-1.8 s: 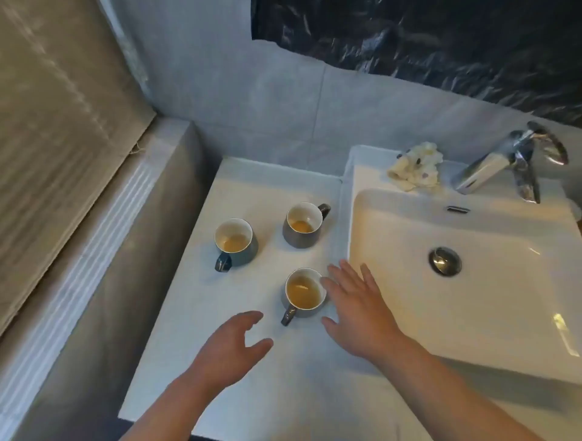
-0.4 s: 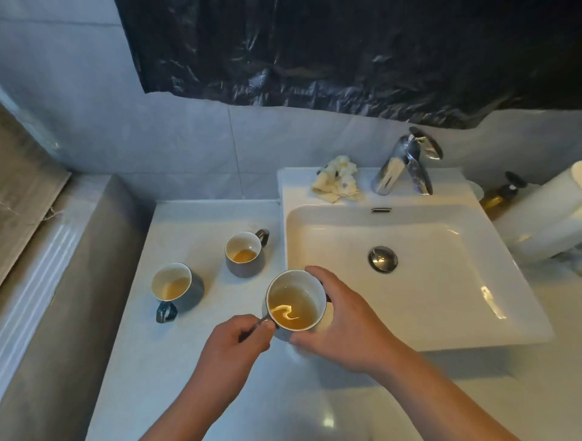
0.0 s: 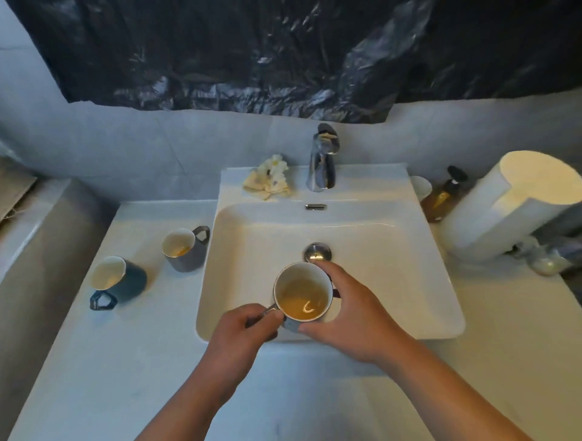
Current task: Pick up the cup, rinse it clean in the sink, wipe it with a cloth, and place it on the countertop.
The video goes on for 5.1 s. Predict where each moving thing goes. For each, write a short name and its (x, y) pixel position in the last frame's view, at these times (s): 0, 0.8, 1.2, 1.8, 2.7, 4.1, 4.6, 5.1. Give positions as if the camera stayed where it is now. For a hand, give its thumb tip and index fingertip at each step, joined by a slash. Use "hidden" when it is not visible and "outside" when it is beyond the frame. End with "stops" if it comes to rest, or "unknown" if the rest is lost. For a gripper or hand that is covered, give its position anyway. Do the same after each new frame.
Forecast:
gray-brown mug with white interior: (303, 296) (351, 277) (328, 241) (327, 223) (326, 222) (324, 218) (321, 218) (324, 224)
left hand: (286, 306)/(279, 329) (327, 287)/(321, 306) (312, 241)/(308, 263) (308, 226)/(314, 241) (305, 229)/(313, 240) (314, 224)/(314, 237) (308, 222)/(305, 235) (301, 231)/(307, 241)
right hand: (289, 328)/(304, 262) (337, 304)/(357, 256) (342, 210)/(351, 181) (322, 155)/(331, 148) (352, 190)/(350, 180) (346, 218)/(333, 211) (341, 214)/(330, 216) (341, 210)/(329, 211)

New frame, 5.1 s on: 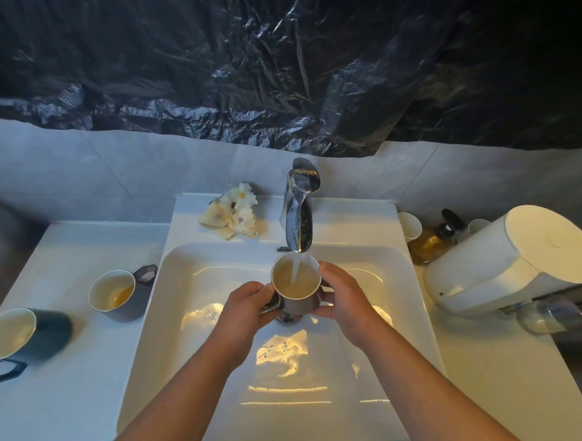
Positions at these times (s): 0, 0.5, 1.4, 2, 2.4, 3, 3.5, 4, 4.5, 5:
gray-brown mug with white interior: (296, 284) (301, 285) (294, 281) (293, 287) (300, 290) (299, 284) (300, 282) (290, 281) (290, 278) (285, 273)
left hand: (268, 288)/(275, 300) (272, 297)/(283, 305) (266, 287)/(262, 276) (255, 291)/(274, 284) (271, 297)/(282, 301) (270, 273)/(290, 280) (284, 274)/(288, 269) (290, 285)/(265, 267) (274, 275)/(275, 277) (286, 290)/(265, 264)
right hand: (318, 265)/(304, 264) (318, 275)/(312, 264) (311, 281)/(296, 262) (305, 281)/(294, 262) (320, 260)/(306, 257) (316, 261)/(302, 254) (319, 261)/(301, 263) (311, 266)/(295, 268) (309, 260)/(293, 269) (300, 255)/(291, 260)

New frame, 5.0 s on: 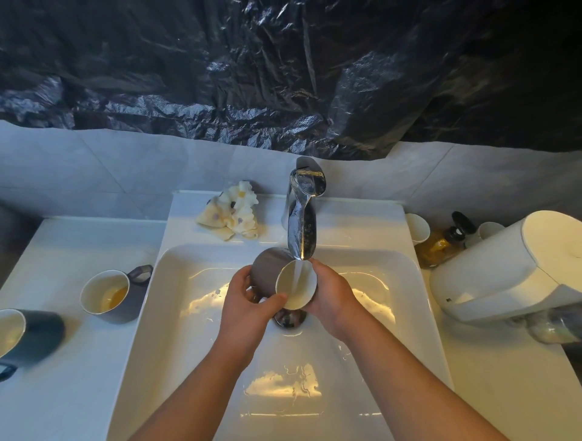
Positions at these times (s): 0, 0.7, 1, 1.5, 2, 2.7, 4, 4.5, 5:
gray-brown mug with white interior: (286, 278) (293, 280) (293, 283) (291, 284) (284, 281) (293, 287) (268, 303) (265, 303) (261, 296)
chrome faucet lever: (310, 177) (310, 177) (310, 177) (310, 177) (310, 177) (310, 177) (307, 181) (308, 190) (308, 190)
left hand: (287, 298)/(265, 268) (275, 283)/(285, 274) (269, 283)/(286, 285) (285, 292)/(271, 277) (270, 289)/(258, 258) (277, 287)/(275, 262) (242, 304)/(254, 328) (256, 351)/(214, 342) (247, 349)/(220, 262)
right hand: (302, 259)/(292, 263) (313, 261)/(295, 255) (306, 264)/(286, 256) (318, 261)/(297, 270) (292, 273)/(286, 271) (307, 270)/(293, 268) (308, 237)/(297, 192) (281, 274)/(270, 287) (277, 309)/(275, 248)

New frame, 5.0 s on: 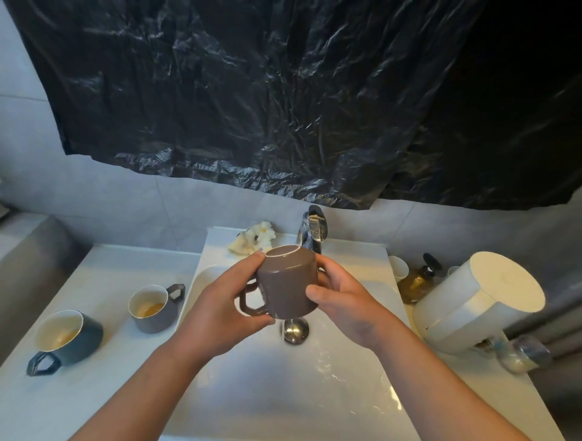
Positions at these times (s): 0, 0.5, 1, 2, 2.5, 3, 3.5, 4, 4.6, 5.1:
gray-brown mug with white interior: (288, 282) (275, 284) (216, 283) (222, 277) (247, 292) (254, 284) (264, 285) (270, 287) (275, 287) (280, 283)
cream spotted cloth: (253, 239) (253, 239) (253, 239) (246, 275) (278, 286) (259, 304) hidden hidden (284, 336) (287, 299)
left hand: (276, 321)/(270, 253) (264, 322)/(257, 256) (212, 290)/(200, 273) (215, 282)/(209, 265) (244, 282)/(233, 270) (254, 280)/(243, 266) (266, 278)/(256, 262) (271, 282)/(261, 269) (276, 279)/(267, 268) (251, 254)/(279, 262)
right hand: (299, 289)/(296, 256) (288, 282)/(285, 261) (255, 254)/(253, 260) (254, 268)/(243, 260) (275, 294)/(284, 277) (277, 306)/(240, 285) (272, 305)/(251, 316) (273, 312)/(233, 305) (270, 307)/(242, 310) (272, 310)/(286, 309)

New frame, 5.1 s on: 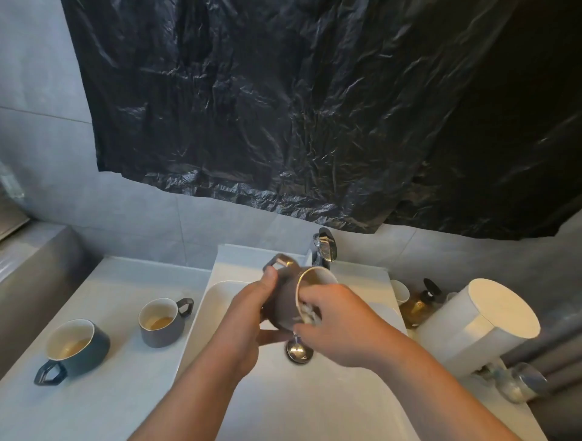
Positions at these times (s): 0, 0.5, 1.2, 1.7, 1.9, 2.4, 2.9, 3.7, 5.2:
gray-brown mug with white interior: (299, 297) (289, 292) (295, 301) (299, 300) (304, 288) (314, 292) (306, 289) (313, 297) (329, 314)
cream spotted cloth: (308, 312) (299, 322) (313, 346) (321, 338) (325, 320) (321, 324) (317, 327) (320, 334) (345, 366)
left hand: (275, 270)/(297, 278) (291, 278)/(280, 265) (298, 289)/(298, 277) (302, 279)/(304, 277) (300, 288)/(304, 271) (307, 280)/(313, 274) (301, 277)/(306, 267) (309, 278)/(318, 272) (336, 278)/(335, 294)
right hand: (292, 322)/(306, 321) (285, 316)/(283, 317) (304, 324)/(309, 339) (308, 316)/(321, 330) (311, 293)/(318, 310) (320, 315)/(324, 331) (304, 302)/(292, 296) (311, 311)/(294, 305) (340, 341)/(343, 353)

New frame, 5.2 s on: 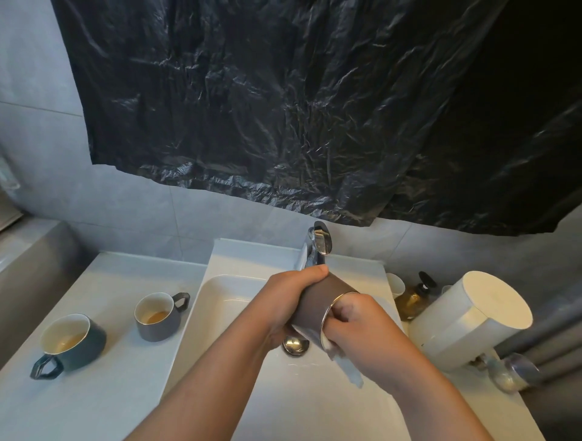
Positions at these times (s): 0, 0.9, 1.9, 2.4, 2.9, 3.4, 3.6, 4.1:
gray-brown mug with white interior: (323, 306) (331, 296) (341, 297) (335, 293) (325, 306) (324, 305) (305, 299) (249, 301)
cream spotted cloth: (337, 356) (343, 358) (353, 350) (354, 342) (339, 359) (347, 348) (337, 324) (309, 306)
left hand: (330, 270)/(329, 286) (334, 280)/(330, 261) (309, 257)/(339, 276) (324, 282)/(333, 266) (335, 278)/(338, 282) (321, 282)/(330, 282) (304, 279)/(313, 281) (225, 283)/(245, 280)
right hand: (333, 331)/(336, 343) (328, 325)/(300, 299) (342, 319)/(326, 319) (337, 318)/(314, 290) (331, 336)/(317, 335) (324, 317)/(317, 316) (326, 309)/(311, 298) (312, 294)/(305, 277)

